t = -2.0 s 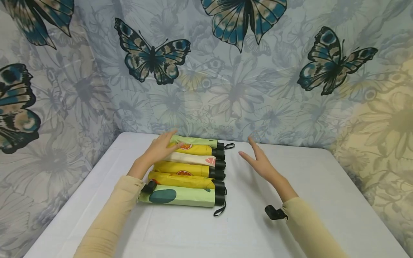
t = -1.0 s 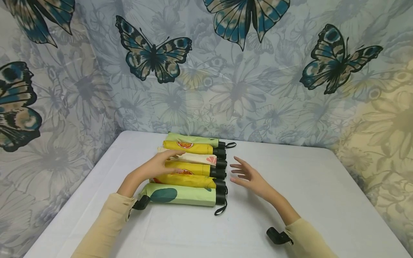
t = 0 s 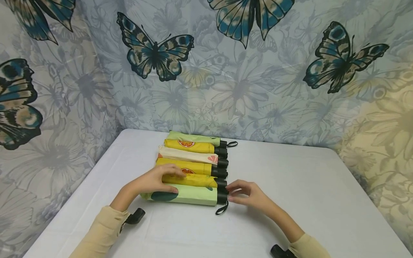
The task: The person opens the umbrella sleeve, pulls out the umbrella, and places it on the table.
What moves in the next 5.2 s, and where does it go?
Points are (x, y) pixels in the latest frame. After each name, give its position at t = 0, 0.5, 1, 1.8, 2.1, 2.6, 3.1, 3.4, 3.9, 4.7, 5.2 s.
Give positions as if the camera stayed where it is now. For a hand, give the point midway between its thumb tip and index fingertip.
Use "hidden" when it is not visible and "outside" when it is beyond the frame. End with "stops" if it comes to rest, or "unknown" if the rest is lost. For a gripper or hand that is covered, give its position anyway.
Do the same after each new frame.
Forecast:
black folded umbrella with yellow tip: (222, 199) (222, 199) (222, 199) (222, 198) (222, 199) (224, 199) (227, 199) (228, 199) (231, 199) (235, 199) (239, 199)
left hand: (187, 186) (187, 192) stops
right hand: (234, 195) (233, 197) (228, 198) (226, 199) (226, 199) (230, 201) (237, 200) (237, 200) (242, 199) (252, 199) (258, 198)

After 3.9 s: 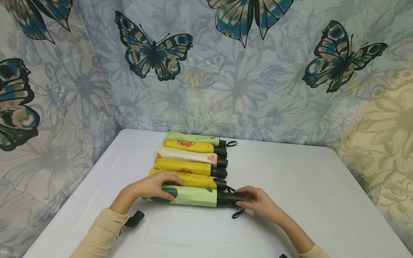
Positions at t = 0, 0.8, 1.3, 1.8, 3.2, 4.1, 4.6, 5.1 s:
black folded umbrella with yellow tip: (230, 199) (235, 198) (238, 198) (240, 199) (250, 196) (260, 197) (267, 196) (272, 197)
right hand: (242, 199) (251, 199) (258, 198) (260, 198) (283, 191) (302, 193) (311, 194) unknown

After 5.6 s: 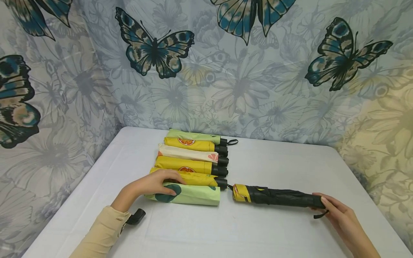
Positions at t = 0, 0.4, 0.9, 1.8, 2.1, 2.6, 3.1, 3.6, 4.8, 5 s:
right hand: (324, 196) (322, 198) (322, 198) (321, 201) (321, 202) (321, 202) (321, 202) (322, 195) (271, 172) (260, 172)

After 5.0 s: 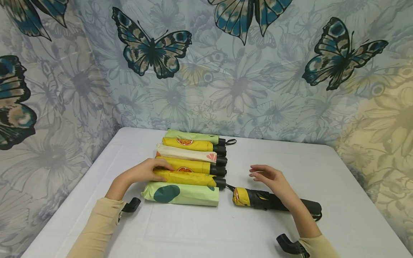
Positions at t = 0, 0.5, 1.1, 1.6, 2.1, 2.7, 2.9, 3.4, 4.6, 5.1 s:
black folded umbrella with green striped tip: (220, 183) (220, 183) (220, 183) (220, 182) (220, 182) (221, 182) (221, 182) (222, 181) (226, 178) (228, 178)
right hand: (258, 171) (242, 172) (232, 176) (227, 178) (225, 182) (224, 185) (224, 184) (225, 183) (235, 177) (238, 176)

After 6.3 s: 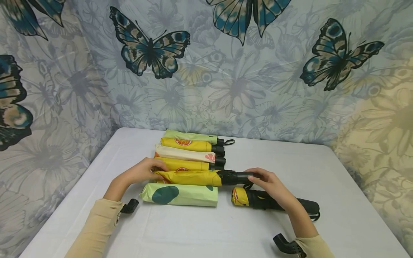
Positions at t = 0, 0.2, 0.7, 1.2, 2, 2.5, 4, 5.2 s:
black folded umbrella with green striped tip: (236, 178) (237, 176) (241, 176) (247, 174) (256, 176) (260, 176) hidden (273, 186)
right hand: (252, 175) (256, 173) (262, 170) (277, 167) (290, 167) (298, 167) unknown

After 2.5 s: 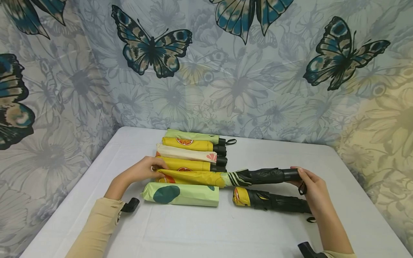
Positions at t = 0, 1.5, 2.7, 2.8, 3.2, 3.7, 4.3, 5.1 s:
black folded umbrella with green striped tip: (262, 177) hidden (275, 187) stops
left hand: (171, 176) (171, 175) (173, 174) (173, 173) (171, 163) stops

